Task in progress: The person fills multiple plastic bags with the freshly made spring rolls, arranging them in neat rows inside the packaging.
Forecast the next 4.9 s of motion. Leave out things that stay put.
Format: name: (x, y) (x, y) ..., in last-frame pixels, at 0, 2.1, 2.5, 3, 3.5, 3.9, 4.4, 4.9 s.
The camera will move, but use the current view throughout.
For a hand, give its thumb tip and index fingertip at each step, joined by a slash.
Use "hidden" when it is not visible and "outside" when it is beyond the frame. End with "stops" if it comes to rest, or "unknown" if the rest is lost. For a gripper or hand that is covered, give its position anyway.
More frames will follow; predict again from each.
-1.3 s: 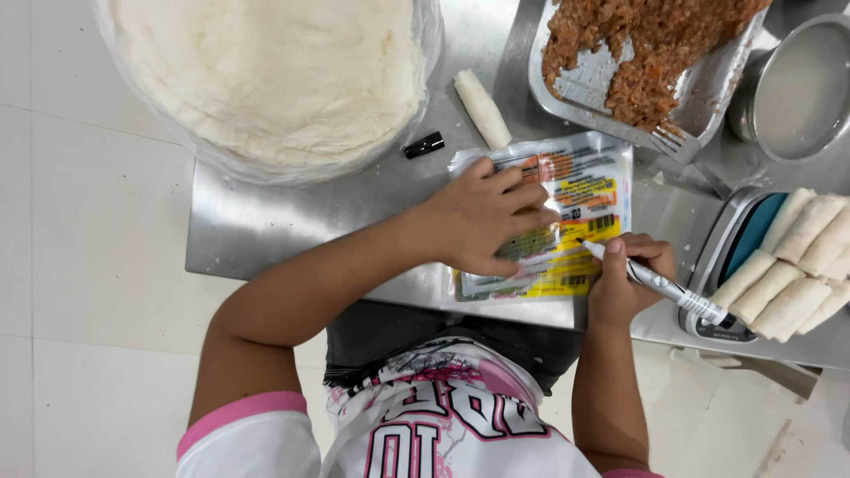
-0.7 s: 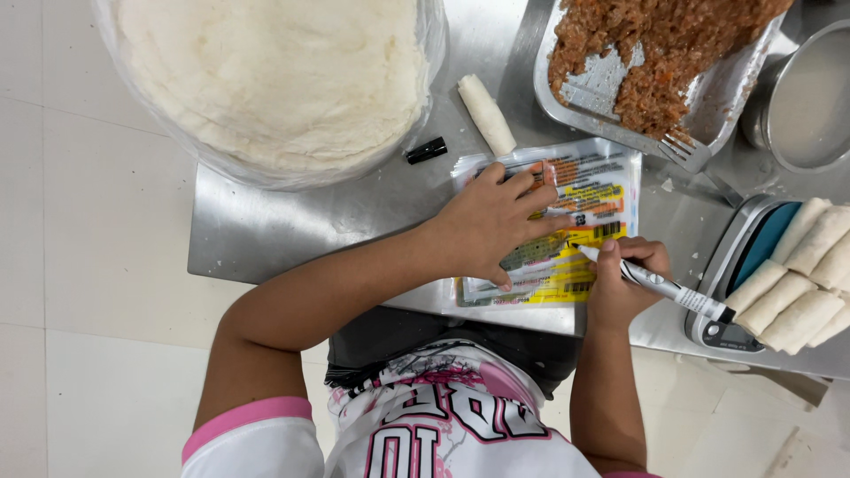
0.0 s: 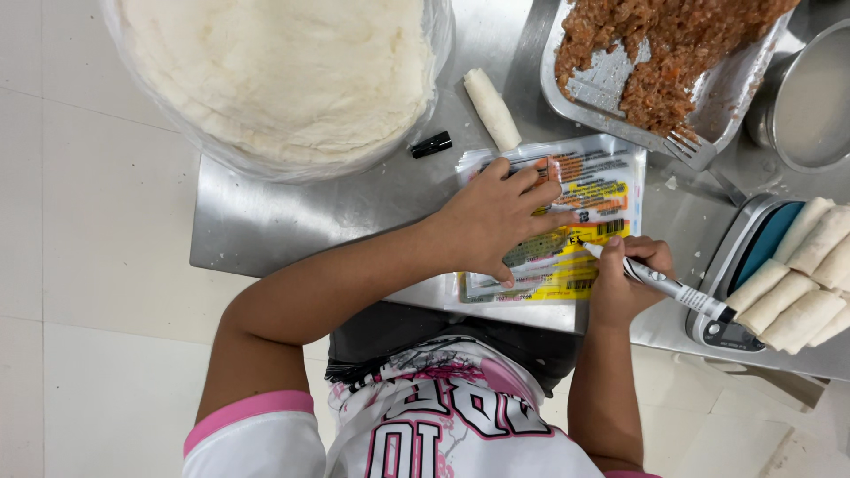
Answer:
black and white marker: (657, 281) (703, 295) (589, 337) (564, 306) (614, 318) (620, 287) (617, 289) (594, 285)
right hand: (624, 241)/(631, 265) (668, 261)/(668, 279) (538, 296)/(552, 306) (524, 271)/(532, 287) (574, 270)/(581, 287) (580, 248)/(586, 269) (577, 250)/(583, 270) (554, 247)/(565, 265)

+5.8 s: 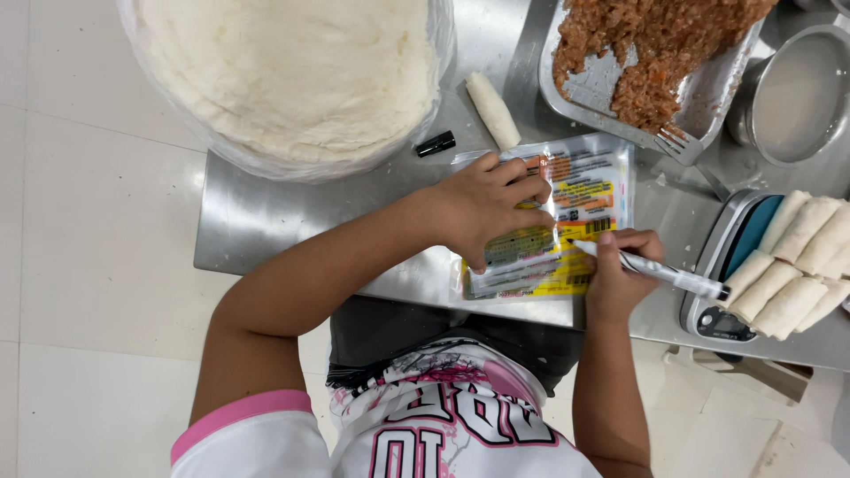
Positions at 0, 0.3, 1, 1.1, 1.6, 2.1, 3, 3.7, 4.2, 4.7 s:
black and white marker: (651, 268) (644, 271) (646, 271) (645, 272) (688, 288) (689, 289) (690, 288) (698, 293) (696, 296) (654, 321)
printed plastic bag: (546, 219) (546, 219) (546, 219) (546, 219) (547, 215) (563, 224) (577, 237) (546, 86) outside outside
left hand: (476, 281)/(548, 230) (475, 281)/(547, 229) (475, 280)/(547, 228) (476, 280)/(548, 229) (558, 186)/(551, 159) (532, 186)/(532, 178) (559, 199)/(554, 191) unknown
right hand: (614, 238)/(620, 259) (605, 236)/(613, 258) (611, 235)/(617, 258) (612, 235)/(619, 259) (662, 255)/(663, 277) (660, 255)/(661, 273) (658, 254)/(660, 271) (660, 261)/(661, 279) (662, 260)/(673, 276) (633, 309)/(647, 307)

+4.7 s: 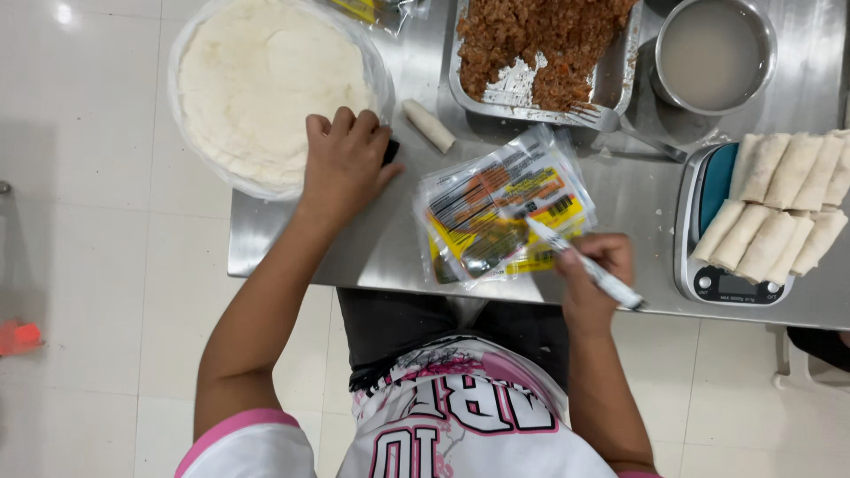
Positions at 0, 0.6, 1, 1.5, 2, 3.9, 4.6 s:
black and white marker: (587, 264) (529, 322) (532, 369) outside (838, 265) stops
black marker cap: (390, 151) (451, 261) (496, 342) outside (847, 219) stops
stack of printed plastic bags: (505, 210) (505, 210) (505, 210) (523, 213) (511, 235) hidden outside
single spring roll: (428, 125) (428, 125) (428, 125) (428, 125) (428, 125) (428, 125) (450, 145)
left hand: (398, 162)/(387, 143) (476, 295)/(471, 286) (493, 350)/(494, 347) (500, 238)/(498, 183) (487, 248)/(483, 188) (361, 163)/(332, 125) (357, 125)/(341, 116)
right hand: (566, 257)/(586, 256) (527, 352)/(506, 302) (528, 390)/(526, 362) outside (613, 320)/(614, 317) outside/(823, 370) (461, 175)/(460, 163)

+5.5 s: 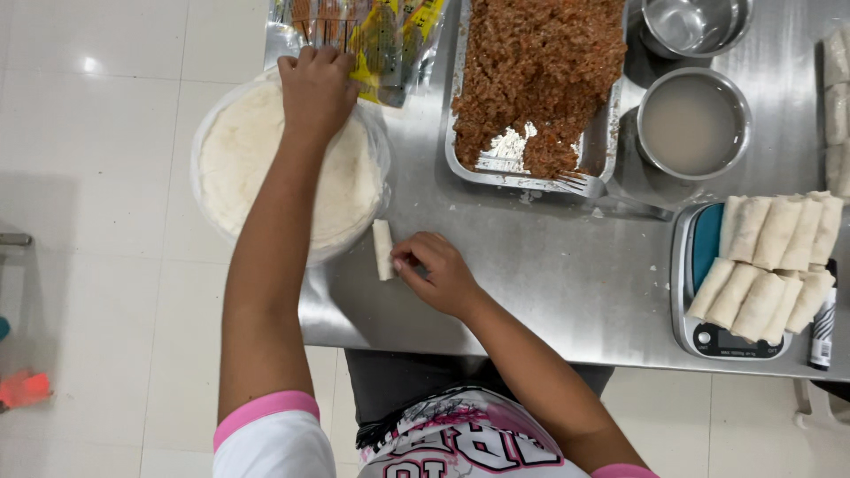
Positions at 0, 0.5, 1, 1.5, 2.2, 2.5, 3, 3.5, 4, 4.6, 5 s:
printed plastic bag: (365, 46) (369, 40) (371, 36) (493, 237) (594, 337) (541, 287) (500, 274) stops
bunch of four spring rolls: hidden hidden hidden hidden hidden hidden hidden (796, 343) (589, 320) (595, 319) (600, 313)
left hand: (356, 83)/(357, 54) (368, 88)/(354, 76) (352, 66)/(350, 71) (467, 283)/(463, 273) (587, 437)/(585, 428) (485, 240)/(479, 210) (748, 292)/(785, 292) (736, 270)/(815, 292) (587, 310)/(598, 306) (571, 343)/(592, 299) (580, 337)/(613, 315)
right hand: (397, 270)/(396, 270) (397, 272)/(396, 277) (395, 273)/(395, 277) (449, 342)/(450, 330) (573, 331)/(615, 294) (537, 336)/(570, 277) (797, 318)/(815, 304) (781, 342)/(825, 349) (581, 353)/(599, 336) (658, 314)/(701, 302) (623, 312)/(619, 299)

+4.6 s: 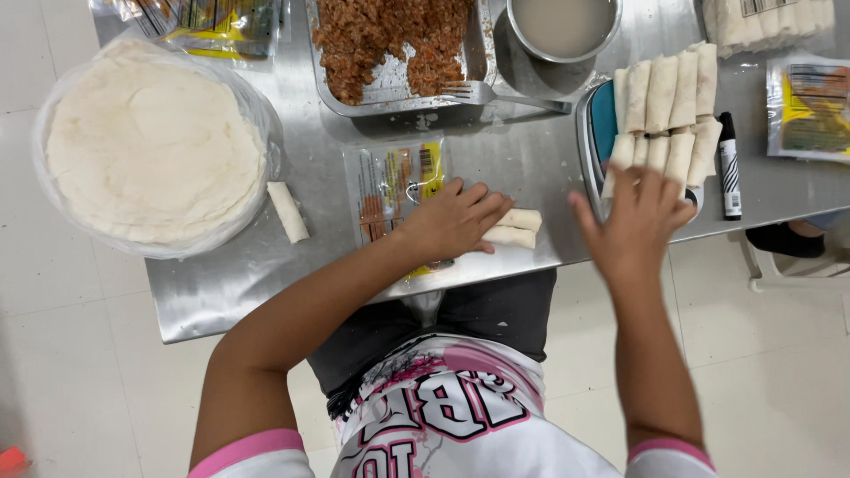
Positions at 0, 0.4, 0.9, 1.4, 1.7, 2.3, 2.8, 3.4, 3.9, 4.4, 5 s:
printed plastic bag: (398, 202) (398, 202) (398, 202) (398, 202) (398, 202) (398, 202) (398, 202) (389, 221) (389, 216) (385, 283) (437, 234)
bunch of four spring rolls: (513, 228) (514, 220) (517, 235) (505, 238) (519, 281) (480, 269) (437, 346) (455, 285) (456, 295) (402, 278) (419, 215)
left hand: (496, 258)/(506, 210) (500, 249)/(524, 218) (493, 259)/(524, 228) (499, 262)/(522, 199) (552, 331)/(524, 244) (490, 281)/(462, 219) (459, 377)/(497, 279) (412, 291)/(411, 294) (422, 287)/(422, 280) (469, 326)/(472, 325) (402, 247)/(374, 211)
right hand: (567, 206)/(601, 182) (536, 213)/(528, 202) (648, 189)/(668, 170) (498, 265)/(526, 207) (524, 324)/(570, 260) (469, 294)/(512, 257) (499, 357)/(439, 368) (452, 328)/(465, 290) (472, 322)/(478, 283) (459, 309)/(470, 290) (417, 251)/(435, 207)

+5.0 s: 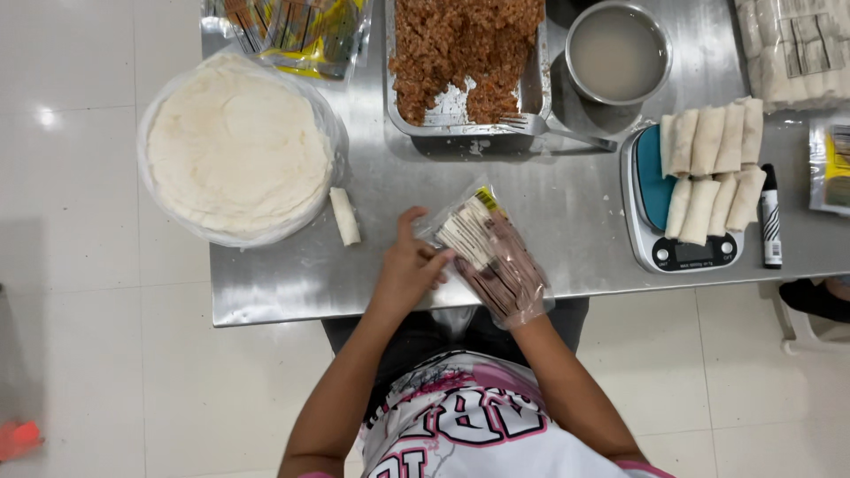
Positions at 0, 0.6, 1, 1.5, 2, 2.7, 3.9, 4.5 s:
printed plastic bag: (486, 252) (483, 220) (483, 220) (483, 220) (483, 220) (472, 238) (472, 234) (465, 220)
bunch of four spring rolls: (469, 234) (473, 199) (473, 199) (473, 199) (473, 199) (462, 208) (450, 207) (455, 200)
small bunch of spring rolls: hidden (743, 202) (602, 258) (582, 258) (612, 285) (485, 253) (464, 225) (465, 214)
left hand: (450, 262)/(426, 226) (534, 225)/(548, 219) (705, 182)/(730, 200) (564, 257)/(574, 252) (586, 300)/(604, 267) (470, 278)/(470, 270) (480, 300)/(465, 293) (603, 224)/(621, 205)
right hand: (461, 268)/(481, 229) (723, 222)/(748, 211) (616, 280)/(633, 259) (571, 272)/(577, 262) (588, 303)/(651, 274) (487, 271)/(477, 247) (473, 266)/(473, 249) (717, 214)/(742, 208)

